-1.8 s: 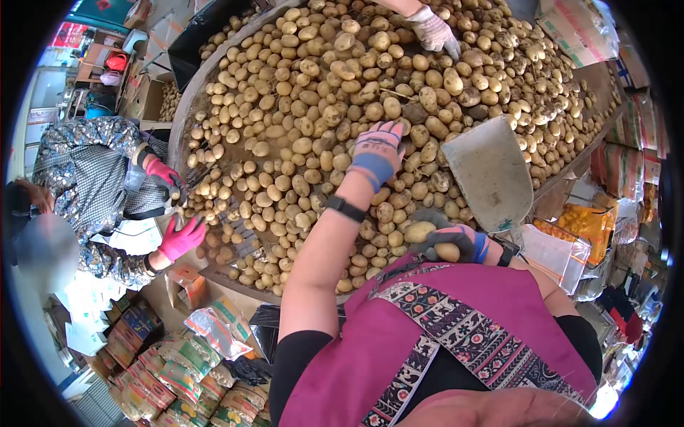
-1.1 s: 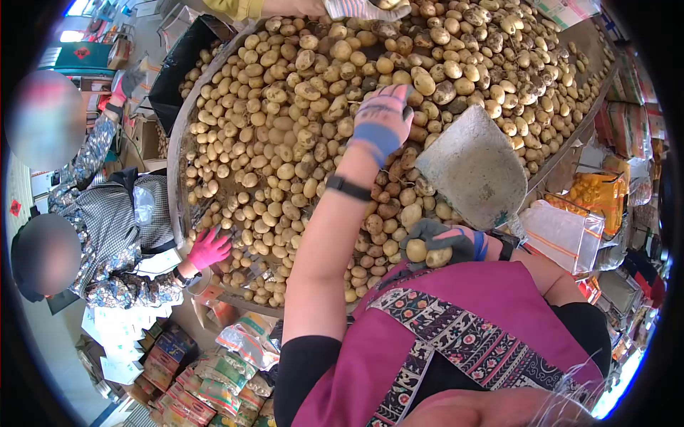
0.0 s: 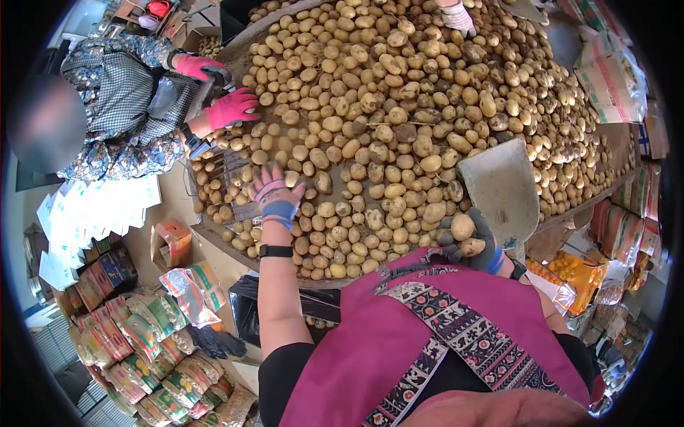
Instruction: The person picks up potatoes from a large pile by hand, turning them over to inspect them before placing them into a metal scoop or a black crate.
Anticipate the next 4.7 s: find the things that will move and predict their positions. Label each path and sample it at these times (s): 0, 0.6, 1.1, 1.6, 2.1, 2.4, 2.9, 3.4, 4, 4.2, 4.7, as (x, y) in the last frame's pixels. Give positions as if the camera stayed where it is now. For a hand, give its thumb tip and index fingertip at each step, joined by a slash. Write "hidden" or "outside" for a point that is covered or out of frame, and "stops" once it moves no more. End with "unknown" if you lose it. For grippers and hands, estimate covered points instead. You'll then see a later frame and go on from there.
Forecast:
handful of yellow potatoes: (466, 236) (471, 234) (467, 230) (502, 248) (485, 244) (493, 259) (494, 250) (490, 238) (469, 235) (478, 235) (458, 231)
oval yellow potato: hidden hidden hidden hidden (459, 240) (481, 231) (494, 226) (492, 221) (466, 214) (474, 211) (456, 211)
left hand: (299, 184)/(275, 163) (321, 191)/(313, 166) (345, 202)/(335, 182) (344, 212)/(334, 189) (431, 197)/(429, 186) (395, 202)/(388, 174) (391, 147)/(378, 120) (368, 127)/(341, 103) (338, 132)/(326, 111) (347, 143)/(333, 128) (340, 165)/(327, 143)
right hand: (471, 214)/(445, 215) (478, 211)/(452, 213) (479, 217)/(464, 203) (516, 233)/(497, 218) (484, 248)/(481, 223) (513, 223)/(483, 213) (503, 211)/(484, 213) (503, 209)/(482, 212) (478, 208)/(456, 199) (489, 196)/(460, 199) (470, 207)/(448, 192)

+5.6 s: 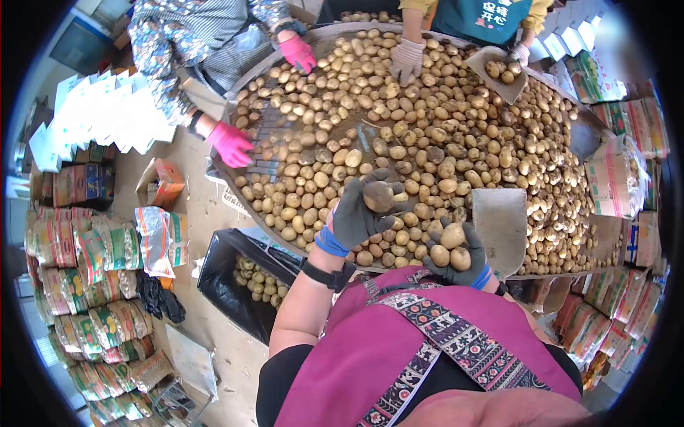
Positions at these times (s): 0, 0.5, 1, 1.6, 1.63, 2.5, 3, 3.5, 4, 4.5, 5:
handful of yellow potatoes: (450, 255) (292, 295) hidden hidden hidden hidden hidden hidden hidden hidden hidden
oval yellow potato: (453, 235) (277, 273) hidden hidden hidden hidden hidden hidden hidden hidden hidden
dirt-covered potato: (378, 196) (369, 229) (359, 258) (421, 249) (424, 248) (417, 222) (413, 213) (417, 227) (443, 243) (474, 223) (470, 211)
left hand: (361, 189)/(383, 175) (345, 287)/(347, 271) (371, 269)/(353, 239) (415, 240)/(406, 225) (417, 236)/(409, 224) (412, 218)/(407, 197) (412, 224)/(406, 196) (428, 246)/(416, 205) (435, 244)/(436, 220) (470, 216)/(475, 205) (436, 93)/(435, 77)
right hand: (468, 224)/(444, 220) (309, 283)/(280, 264) (363, 251)/(343, 250) (419, 261)/(416, 230) (421, 260)/(420, 228) (422, 226)/(416, 204) (413, 236)/(413, 217) (418, 245)/(416, 217) (453, 223)/(430, 233) (473, 214)/(465, 205) (477, 203)/(465, 201)

